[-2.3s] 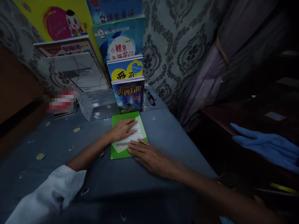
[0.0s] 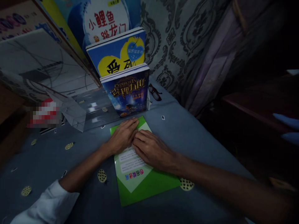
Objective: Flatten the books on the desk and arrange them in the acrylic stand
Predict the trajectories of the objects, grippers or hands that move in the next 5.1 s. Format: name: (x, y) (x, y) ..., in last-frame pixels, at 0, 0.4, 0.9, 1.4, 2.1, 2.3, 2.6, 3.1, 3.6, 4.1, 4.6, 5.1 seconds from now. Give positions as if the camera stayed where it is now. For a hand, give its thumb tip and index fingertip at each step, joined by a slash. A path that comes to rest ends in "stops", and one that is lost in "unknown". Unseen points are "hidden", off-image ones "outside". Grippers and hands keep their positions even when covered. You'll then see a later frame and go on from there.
left hand: (136, 131)/(141, 122) (132, 122)/(139, 115) (135, 126)/(140, 116) (142, 129)/(146, 121) (154, 150)/(159, 139) (158, 159)/(164, 147) (164, 177)/(172, 161) (172, 211)/(177, 182) outside/(154, 200) outside/(126, 207) (115, 216)/(121, 192) (118, 205)/(121, 178)
right hand: (134, 145)/(131, 148) (137, 132)/(131, 127) (138, 132)/(136, 120) (147, 137)/(140, 126) (160, 164)/(150, 149) (166, 176)/(154, 157) (178, 196)/(163, 174) (191, 213)/(174, 195) (190, 212)/(173, 198) outside/(118, 206) (116, 175)/(108, 164) (117, 134)/(111, 129)

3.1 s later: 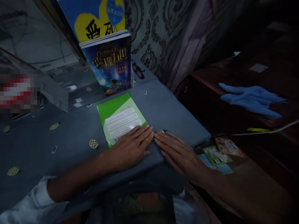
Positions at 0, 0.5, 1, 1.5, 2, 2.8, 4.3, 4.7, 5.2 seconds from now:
green picture puzzle book: (123, 123) (123, 123) (123, 123) (123, 123) (123, 123) (137, 150) (119, 128) stops
left hand: (151, 152)/(155, 134) (133, 166)/(138, 148) (113, 173)/(117, 158) (109, 164)/(112, 149) (111, 159)/(112, 140) (118, 187)/(124, 173) (97, 119)/(99, 112) (108, 114)/(110, 107) (121, 105)/(128, 98)
right hand: (163, 150)/(151, 139) (162, 150)/(151, 140) (129, 162)/(110, 153) (107, 139)/(99, 133) (105, 108)/(98, 105) (139, 138)/(129, 127) (129, 119)/(121, 112) (125, 117)/(119, 109) (125, 116)/(121, 107)

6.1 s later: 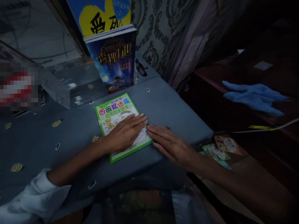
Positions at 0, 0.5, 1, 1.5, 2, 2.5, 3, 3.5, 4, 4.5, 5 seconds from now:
green picture puzzle book: (123, 126) (123, 126) (123, 126) (123, 126) (123, 126) (121, 126) (122, 126) (107, 130) (96, 128) (97, 128) (93, 121)
left hand: (139, 130)/(149, 122) (145, 147)/(154, 137) (101, 118)/(107, 109) (96, 127)/(102, 117) (104, 172)/(113, 159) (116, 156)/(119, 139) (99, 121)/(97, 112) (74, 128)/(83, 113) (67, 146)/(78, 128) (64, 150)/(72, 120) (59, 139)/(64, 122)
right hand: (155, 143)/(143, 132) (162, 154)/(149, 146) (120, 150)/(113, 147) (107, 151)/(100, 146) (131, 172)/(116, 164) (149, 142)/(139, 131) (137, 126)/(130, 118) (123, 117)/(115, 107) (115, 127)/(111, 118) (114, 126)/(116, 127) (111, 119)/(109, 115)

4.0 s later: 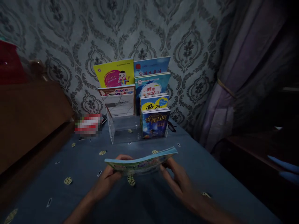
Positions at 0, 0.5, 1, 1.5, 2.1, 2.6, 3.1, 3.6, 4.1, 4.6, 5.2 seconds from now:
green picture puzzle book: (142, 166) (141, 166) (140, 159) (134, 157) (116, 92) (118, 96) (119, 99) stops
left hand: (126, 172)/(131, 161) (123, 174)/(129, 154) (121, 164)/(122, 153) (116, 162)/(116, 147) (103, 100)/(102, 92) unknown
right hand: (160, 169)/(155, 161) (159, 168)/(158, 170) (159, 161)/(155, 158) (152, 157)/(149, 154) (132, 91)/(128, 89) (131, 95)/(128, 93) (135, 92)/(133, 90) (135, 91)/(132, 83) (131, 105)/(126, 103) (131, 150)/(128, 153) (125, 165)/(120, 168)

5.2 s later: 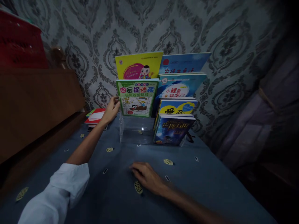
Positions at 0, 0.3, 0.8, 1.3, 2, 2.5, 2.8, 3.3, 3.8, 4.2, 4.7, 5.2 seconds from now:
red book with white text panel: (96, 116) (96, 116) (100, 114) (99, 117) (103, 148) (114, 166) (128, 167) (146, 165) (146, 166) (150, 172) (152, 173) (155, 174)
left hand: (118, 103)/(119, 99) (105, 123)/(103, 119) (101, 126)/(102, 118) (98, 125)/(101, 122) (112, 161)/(111, 162) (103, 156)/(102, 148) (110, 162)/(106, 156) (126, 161)/(125, 157) (127, 159)/(128, 152) (128, 160)/(130, 153) (136, 162)/(136, 151) (153, 164)/(153, 152)
right hand: (133, 170)/(127, 172) (134, 170)/(128, 173) (134, 169)/(128, 172) (134, 169)/(128, 172) (135, 166)/(129, 166) (134, 172)/(128, 172) (145, 167)/(139, 166) (150, 165)/(146, 163) (141, 155)/(139, 147) (153, 159)/(152, 149) (154, 161)/(154, 151) (157, 162)/(154, 153)

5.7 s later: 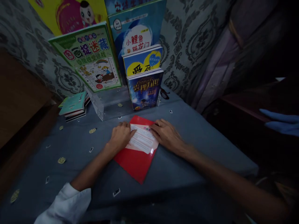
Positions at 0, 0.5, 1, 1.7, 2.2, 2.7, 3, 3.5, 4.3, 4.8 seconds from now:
red book with white text panel: (139, 145) (148, 151) (151, 142) stops
left hand: (135, 130)/(129, 128) (134, 135)/(133, 133) (133, 132)/(132, 132) (135, 131)/(135, 125) (150, 127)/(150, 120) (154, 123)/(155, 116) (154, 123)/(156, 116) (163, 136)/(164, 126) (186, 185)/(189, 165) (167, 193)/(170, 172)
right hand: (151, 130)/(149, 130) (155, 136)/(151, 132) (152, 129)/(146, 128) (156, 124)/(151, 121) (162, 118)/(154, 111) (161, 117)/(155, 108) (162, 119)/(155, 109) (172, 129)/(164, 118) (199, 168)/(185, 153) (193, 177)/(179, 166)

